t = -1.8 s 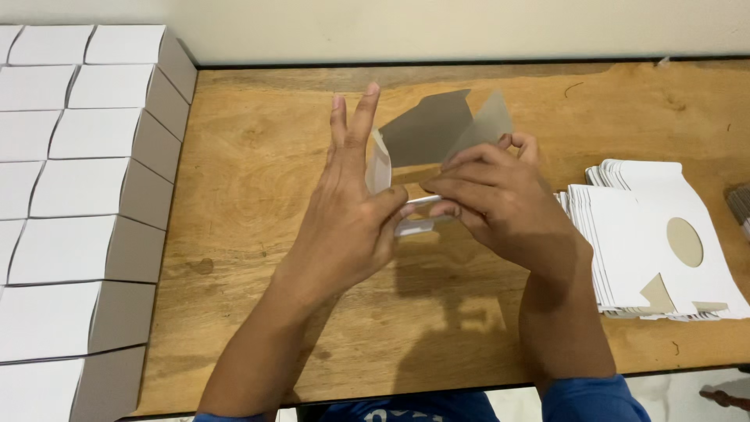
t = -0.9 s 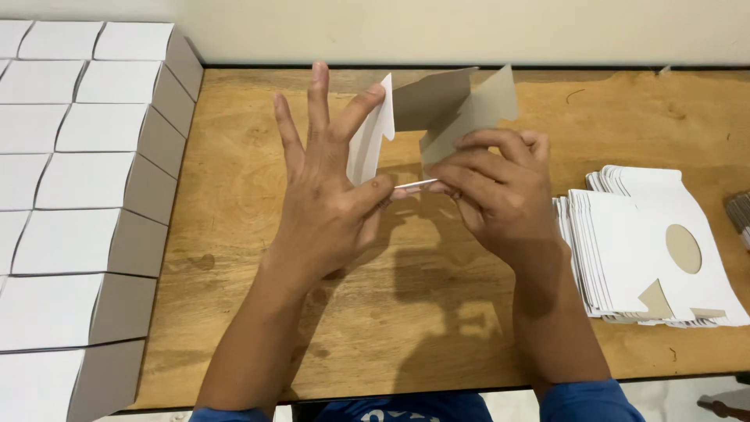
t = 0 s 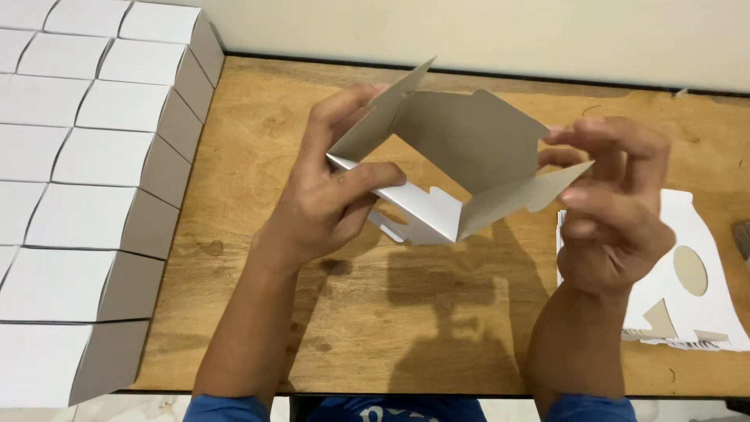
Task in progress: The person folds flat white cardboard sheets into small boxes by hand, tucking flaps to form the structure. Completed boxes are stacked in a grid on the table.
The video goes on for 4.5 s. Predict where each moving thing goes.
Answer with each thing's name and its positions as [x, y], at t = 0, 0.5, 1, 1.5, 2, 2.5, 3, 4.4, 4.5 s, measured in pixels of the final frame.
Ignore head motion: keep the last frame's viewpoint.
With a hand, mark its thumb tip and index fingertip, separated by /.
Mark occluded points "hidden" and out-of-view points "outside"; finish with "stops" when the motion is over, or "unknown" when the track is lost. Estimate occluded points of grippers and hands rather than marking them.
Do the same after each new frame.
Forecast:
white folding cardboard box: [445, 170] [453, 184] [449, 181] [423, 176] [427, 173] [448, 174] [474, 182] [468, 178] [466, 180]
left hand: [376, 159]/[403, 170] [425, 188]/[442, 197] [445, 199]/[419, 152] [450, 184]/[459, 188] [459, 199]/[454, 193] [441, 187]/[448, 182] [455, 237]/[432, 183] [455, 226]/[450, 165] [451, 227]/[445, 165]
right hand: [584, 222]/[560, 196] [526, 218]/[515, 168] [525, 191]/[547, 114] [455, 152]/[569, 94] [448, 163]/[583, 95] [504, 153]/[522, 98] [543, 149]/[548, 192] [529, 169]/[507, 128] [525, 176]/[505, 133]

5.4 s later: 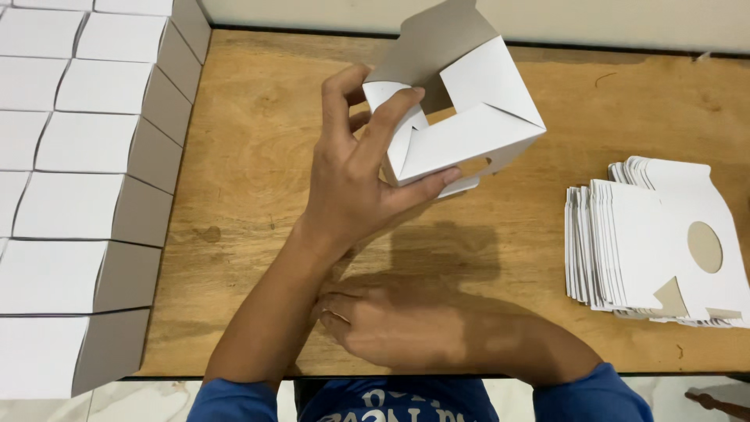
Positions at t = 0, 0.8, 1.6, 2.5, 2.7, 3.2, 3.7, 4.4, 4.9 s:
white folding cardboard box: [451, 115] [464, 128] [487, 153] [466, 172] [456, 175] [452, 177] [452, 173] [448, 118] [408, 164]
left hand: [456, 168]/[415, 92] [468, 185]/[428, 112] [488, 222]/[461, 119] [431, 226]/[420, 113] [438, 230]/[423, 107] [441, 212]/[450, 137] [439, 197]/[446, 136] [429, 137]/[430, 110] [411, 214]/[405, 198]
right hand: [358, 323]/[329, 311] [329, 291]/[333, 279] [544, 164]/[527, 177] [525, 164]/[597, 110] [536, 166]/[518, 138] [480, 184]/[504, 161] [470, 178]/[496, 136] [448, 146]/[472, 113] [416, 214]/[416, 192]

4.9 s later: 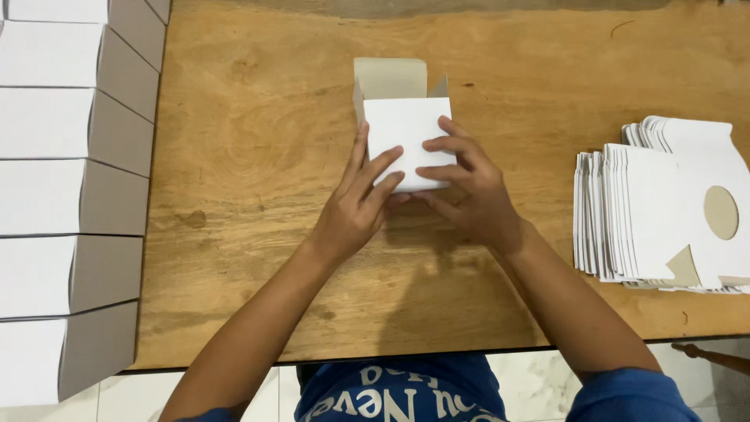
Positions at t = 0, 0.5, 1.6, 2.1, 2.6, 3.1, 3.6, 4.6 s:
white folding cardboard box: [405, 135] [399, 141] [401, 136] [397, 146] [397, 153] [403, 153] [401, 153] [401, 166]
left hand: [410, 191]/[402, 174] [383, 228]/[399, 218] [394, 181]/[390, 171] [385, 187]/[389, 189] [375, 192]/[379, 187] [377, 192]/[373, 170] [376, 192]/[374, 170] [386, 220]/[328, 125]
right hand: [415, 190]/[415, 166] [410, 190]/[407, 172] [412, 179]/[411, 171] [438, 183]/[417, 182] [446, 182]/[444, 130] [443, 183]/[449, 125] [443, 183]/[447, 129] [412, 213]/[451, 142]

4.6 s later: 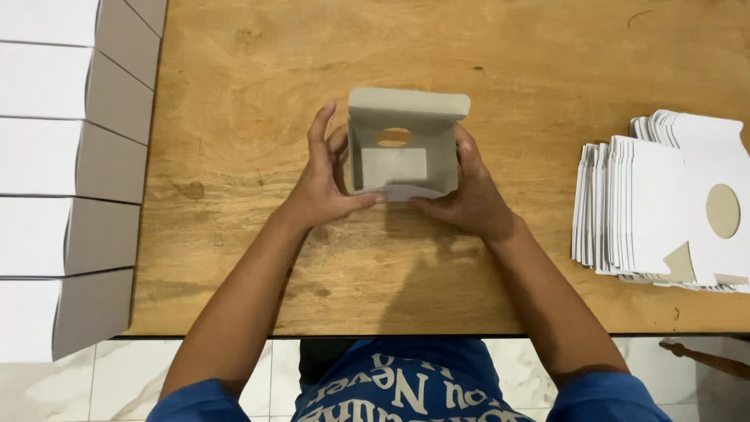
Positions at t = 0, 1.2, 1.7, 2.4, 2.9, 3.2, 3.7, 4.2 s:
white folding cardboard box: [403, 149] [403, 158] [404, 149] [421, 131] [418, 130] [407, 131] [440, 166] [449, 167]
left hand: [386, 202]/[332, 102] [377, 225]/[376, 138] [370, 201]/[371, 96] [415, 181]/[394, 195] [414, 184]/[400, 198] [420, 189]/[408, 194] [409, 203]/[406, 160] [418, 230]/[427, 189]
right hand: [412, 198]/[455, 126] [422, 214]/[442, 151] [436, 215]/[429, 159] [443, 175]/[438, 183] [440, 178]/[446, 170] [434, 177]/[443, 154] [487, 160]/[476, 151] [488, 143]/[473, 131]

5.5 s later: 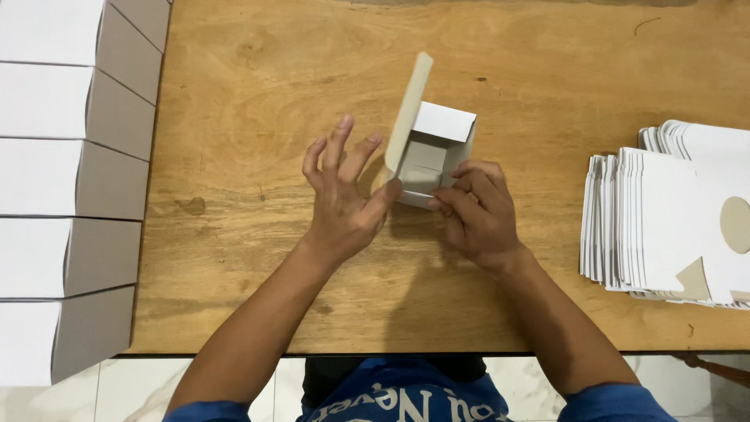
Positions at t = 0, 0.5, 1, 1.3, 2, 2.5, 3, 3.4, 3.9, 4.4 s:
white folding cardboard box: [430, 152] [431, 148] [417, 149] [428, 173] [418, 145] [409, 131] [420, 154] [421, 155] [422, 160] [423, 153]
left hand: [405, 178]/[397, 182] [425, 214]/[405, 161] [415, 207]/[390, 147] [415, 233]/[414, 175] [392, 202]/[410, 127] [386, 184]/[387, 124] [391, 198]/[361, 102] [388, 192]/[395, 133] [389, 186]/[401, 142] [409, 186]/[419, 160]
right hand: [430, 196]/[437, 194] [421, 197]/[425, 185] [440, 211]/[430, 194] [447, 215]/[434, 168] [421, 188]/[432, 142] [409, 180]/[421, 126] [483, 184]/[503, 80] [480, 194]/[438, 186] [440, 196]/[441, 180] [423, 185]/[422, 170]

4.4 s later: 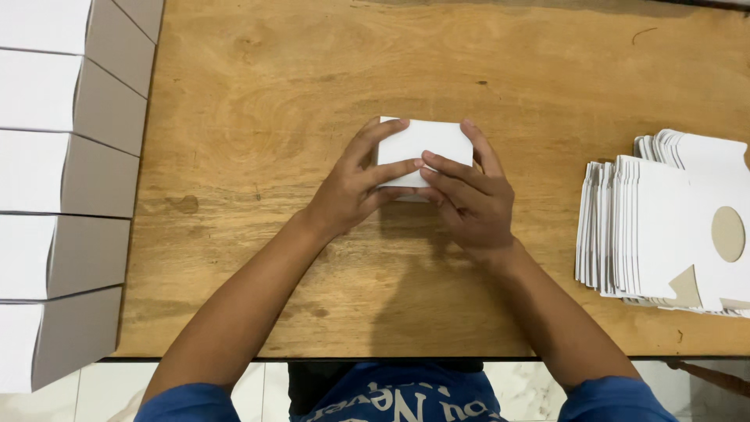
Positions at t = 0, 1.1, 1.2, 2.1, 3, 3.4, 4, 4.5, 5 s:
white folding cardboard box: [425, 157] [428, 158] [429, 159] [435, 162] [436, 161] [435, 160] [438, 160] [434, 157] [424, 139]
left hand: [410, 190]/[421, 164] [414, 197]/[398, 124] [413, 202]/[398, 126] [418, 209]/[407, 135] [424, 192]/[413, 138] [420, 192]/[411, 139] [413, 190]/[422, 156] [412, 193]/[425, 163] [415, 188]/[428, 160]
right hand: [425, 189]/[425, 174] [431, 194]/[437, 176] [441, 188]/[438, 180] [443, 187]/[446, 188] [429, 186]/[443, 187] [427, 185]/[431, 190] [419, 186]/[418, 184] [430, 193]/[420, 187] [460, 164]/[438, 163]

